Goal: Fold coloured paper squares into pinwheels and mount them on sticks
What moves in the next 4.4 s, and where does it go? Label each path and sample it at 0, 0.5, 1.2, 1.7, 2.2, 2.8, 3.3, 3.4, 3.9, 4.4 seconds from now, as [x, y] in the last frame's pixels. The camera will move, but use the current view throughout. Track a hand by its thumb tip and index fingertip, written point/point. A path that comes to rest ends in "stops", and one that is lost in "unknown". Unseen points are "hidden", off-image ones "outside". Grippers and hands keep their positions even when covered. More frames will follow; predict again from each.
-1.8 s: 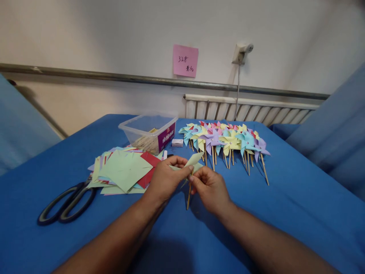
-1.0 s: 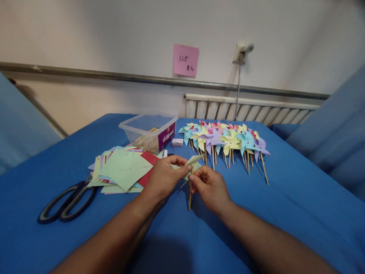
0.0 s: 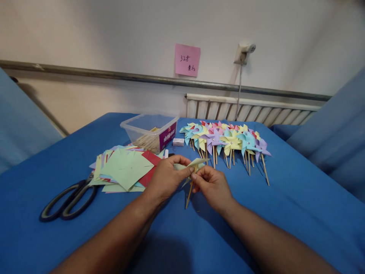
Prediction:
left hand: [194, 168]/[191, 166] [201, 174]/[198, 166] [197, 166]/[191, 167] [200, 171]/[194, 166] [198, 170]/[193, 166] [197, 171]/[192, 165] [199, 172]/[194, 165] stops
right hand: [190, 175]/[195, 181] [192, 170]/[196, 180] [203, 162]/[207, 165] [198, 168]/[200, 169] [198, 167]/[202, 170] stops

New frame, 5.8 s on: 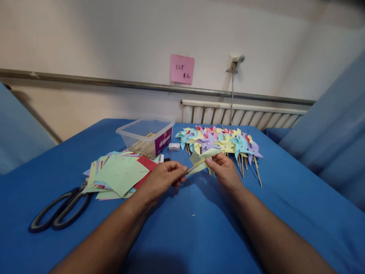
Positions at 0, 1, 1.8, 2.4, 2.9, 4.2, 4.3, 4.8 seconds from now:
light green paper pinwheel on a stick: [204, 161] [200, 159] [202, 160] [198, 165] [196, 169] [191, 175] [190, 174] [184, 169]
left hand: [192, 167]/[185, 176] [192, 171]/[189, 175] [187, 166]/[184, 170] [194, 174]/[191, 173] [197, 178]/[192, 173] [194, 171]/[192, 174] [194, 170]/[193, 174] [187, 167]/[185, 168]
right hand: [206, 159]/[205, 156] [210, 155]/[205, 155] [204, 159]/[203, 157] [199, 165]/[198, 160] [195, 170]/[194, 166] [194, 167]/[191, 167] [192, 168]/[191, 166] [186, 180]/[194, 159]

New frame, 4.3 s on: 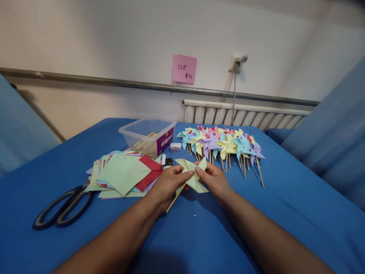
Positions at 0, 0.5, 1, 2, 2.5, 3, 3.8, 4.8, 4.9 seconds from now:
light green paper pinwheel on a stick: [192, 174] [186, 169] [187, 171] [188, 167] [188, 165] [189, 166] [188, 168] [190, 170] [190, 170]
left hand: [196, 170]/[194, 174] [189, 167]/[187, 168] [190, 168]/[191, 164] [192, 166]/[190, 162] [191, 167]/[188, 165] [192, 168]/[190, 166] [193, 168]/[191, 168] [195, 170]/[194, 170] [195, 170]/[193, 170]
right hand: [194, 168]/[192, 166] [188, 180]/[195, 159] [188, 184]/[192, 160] [194, 176]/[192, 161] [193, 178]/[194, 158] [194, 177]/[193, 160] [196, 174]/[193, 163] [194, 172]/[195, 167] [194, 171]/[196, 167]

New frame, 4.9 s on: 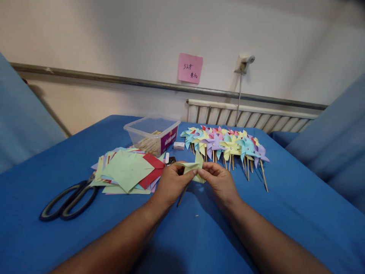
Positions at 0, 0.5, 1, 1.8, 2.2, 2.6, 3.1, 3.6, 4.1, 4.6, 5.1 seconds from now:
light green paper pinwheel on a stick: [194, 169] [194, 167] [197, 169] [194, 174] [195, 174] [196, 174] [196, 176] [195, 176] [195, 177] [197, 172] [200, 170]
left hand: [199, 169]/[197, 169] [198, 168]/[195, 170] [201, 172]/[199, 171] [203, 176]/[200, 175] [203, 175]/[200, 174] [204, 177]/[201, 175] [205, 177]/[201, 178] [206, 178]/[202, 179] [204, 181]/[202, 182] [204, 176]/[202, 169] [201, 171]/[204, 172]
right hand: [198, 170]/[199, 166] [206, 166]/[199, 164] [208, 167]/[206, 156] [201, 173]/[197, 171] [203, 169]/[201, 166] [202, 170]/[199, 171] [201, 172]/[199, 166] [201, 172]/[198, 169] [199, 174]/[198, 171] [201, 169]/[203, 162] [203, 166]/[205, 165]

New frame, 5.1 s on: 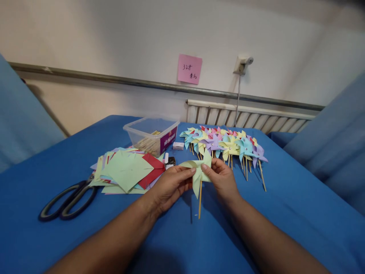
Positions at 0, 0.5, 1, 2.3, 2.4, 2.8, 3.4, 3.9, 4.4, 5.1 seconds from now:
light green paper pinwheel on a stick: [199, 170] [196, 170] [182, 160] [186, 161] [185, 160] [182, 160] [186, 151] [184, 149] [186, 149] [225, 147]
left hand: [200, 171]/[203, 172] [200, 169]/[202, 170] [184, 159]/[181, 162] [187, 160]/[181, 163] [185, 159]/[179, 163] [184, 159]/[180, 161] [184, 166]/[180, 161] [187, 171]/[187, 168] [189, 173]/[189, 170] [193, 174]/[193, 173]
right hand: [202, 166]/[204, 165] [200, 167]/[201, 166] [186, 179]/[182, 187] [174, 186]/[182, 190] [173, 187]/[181, 191] [175, 190]/[180, 193] [186, 170]/[188, 176] [188, 168]/[188, 172] [190, 168]/[190, 172] [221, 166]/[220, 172]

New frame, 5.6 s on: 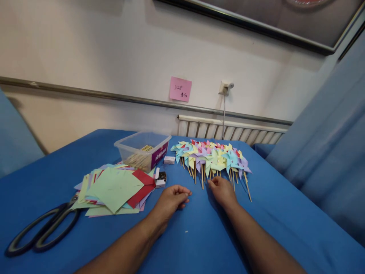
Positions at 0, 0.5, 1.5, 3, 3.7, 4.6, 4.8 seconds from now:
light green paper square: [115, 187] [115, 187] [117, 184] [176, 184] [175, 182] stops
left hand: [190, 196]/[190, 194] [189, 191]/[189, 196] [134, 201]/[129, 189] [178, 178]/[177, 176] [176, 179]/[176, 177] [173, 176]/[166, 186] [176, 178]/[177, 177]
right hand: [210, 181]/[211, 186] [191, 184]/[192, 184] [166, 202]/[168, 201] [183, 179]/[182, 181] [181, 181]/[181, 183] [185, 178]/[185, 186] [184, 179]/[184, 185]

